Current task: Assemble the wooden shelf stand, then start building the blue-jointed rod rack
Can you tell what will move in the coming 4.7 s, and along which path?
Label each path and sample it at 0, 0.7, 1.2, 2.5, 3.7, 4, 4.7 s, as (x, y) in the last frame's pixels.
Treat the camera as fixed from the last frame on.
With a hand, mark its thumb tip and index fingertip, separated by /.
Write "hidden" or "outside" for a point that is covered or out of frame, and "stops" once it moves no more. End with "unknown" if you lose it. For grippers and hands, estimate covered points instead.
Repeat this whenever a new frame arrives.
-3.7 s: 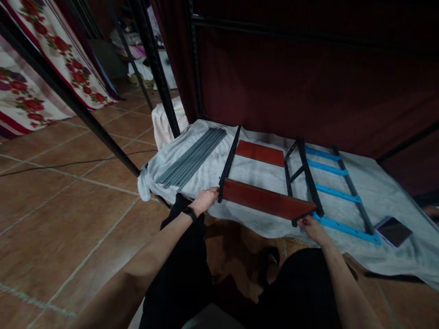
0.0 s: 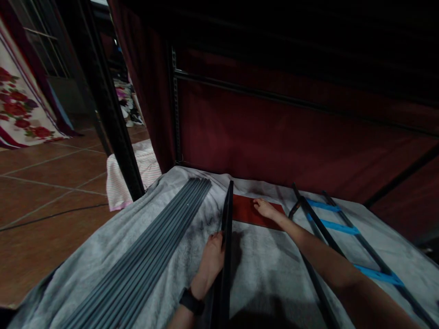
red-brown wooden shelf board: (257, 213) (254, 212) (262, 211) (271, 217) stops
black metal side frame: (226, 247) (228, 244) (227, 252) (224, 250) (225, 258) stops
left hand: (226, 241)/(230, 238) (223, 244)/(230, 238) (226, 242)/(231, 237) (228, 245)/(230, 245) (226, 242)/(230, 240) (215, 238)/(220, 231) unknown
right hand: (256, 205)/(252, 204) (245, 197)/(246, 194) (255, 197)/(256, 194) (267, 212)/(266, 210) (265, 208)/(260, 204) stops

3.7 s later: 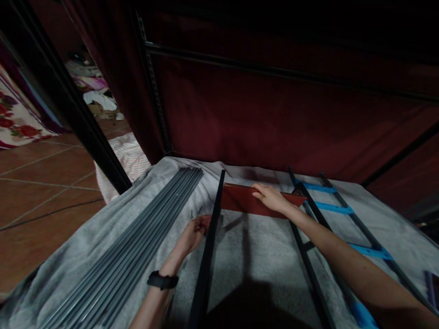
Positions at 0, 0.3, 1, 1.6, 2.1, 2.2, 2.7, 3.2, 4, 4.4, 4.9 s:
small silver screw: hidden hidden hidden hidden hidden hidden hidden (198, 209) (213, 190) stops
left hand: (212, 231)/(217, 228) (203, 227)/(209, 219) unknown

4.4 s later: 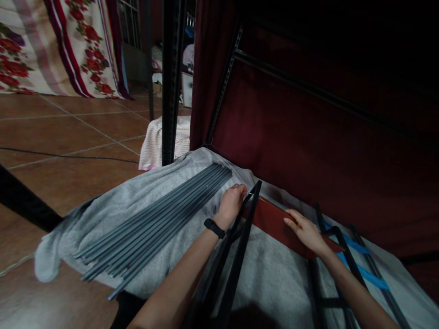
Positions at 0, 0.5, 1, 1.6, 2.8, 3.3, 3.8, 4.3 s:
left hand: (243, 193)/(246, 197) (245, 191)/(249, 196) (249, 190)/(252, 196) (252, 191)/(253, 194) (254, 194)/(257, 183) (261, 198)/(260, 186) (265, 201)/(261, 199) (263, 201)/(263, 203)

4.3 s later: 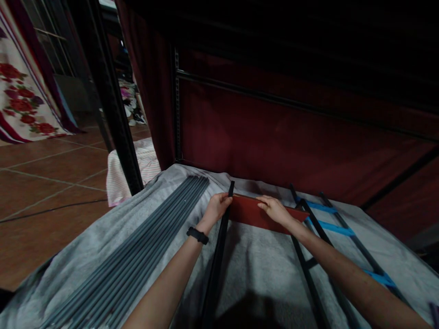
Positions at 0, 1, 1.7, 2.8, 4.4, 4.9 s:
left hand: (234, 199)/(236, 201) (231, 192)/(228, 196) (229, 192)/(227, 196) (228, 190)/(228, 197) unknown

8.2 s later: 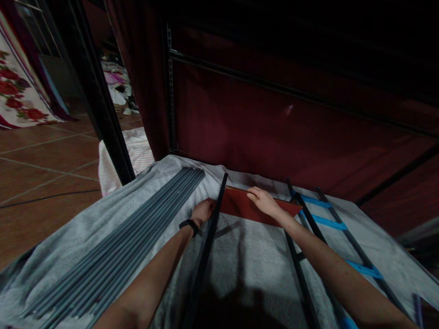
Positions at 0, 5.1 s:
red-brown wooden shelf board: (257, 207) (292, 213)
left hand: (214, 210)/(215, 208) (308, 239)/(281, 228)
right hand: (248, 194)/(245, 195) (348, 232)/(336, 228)

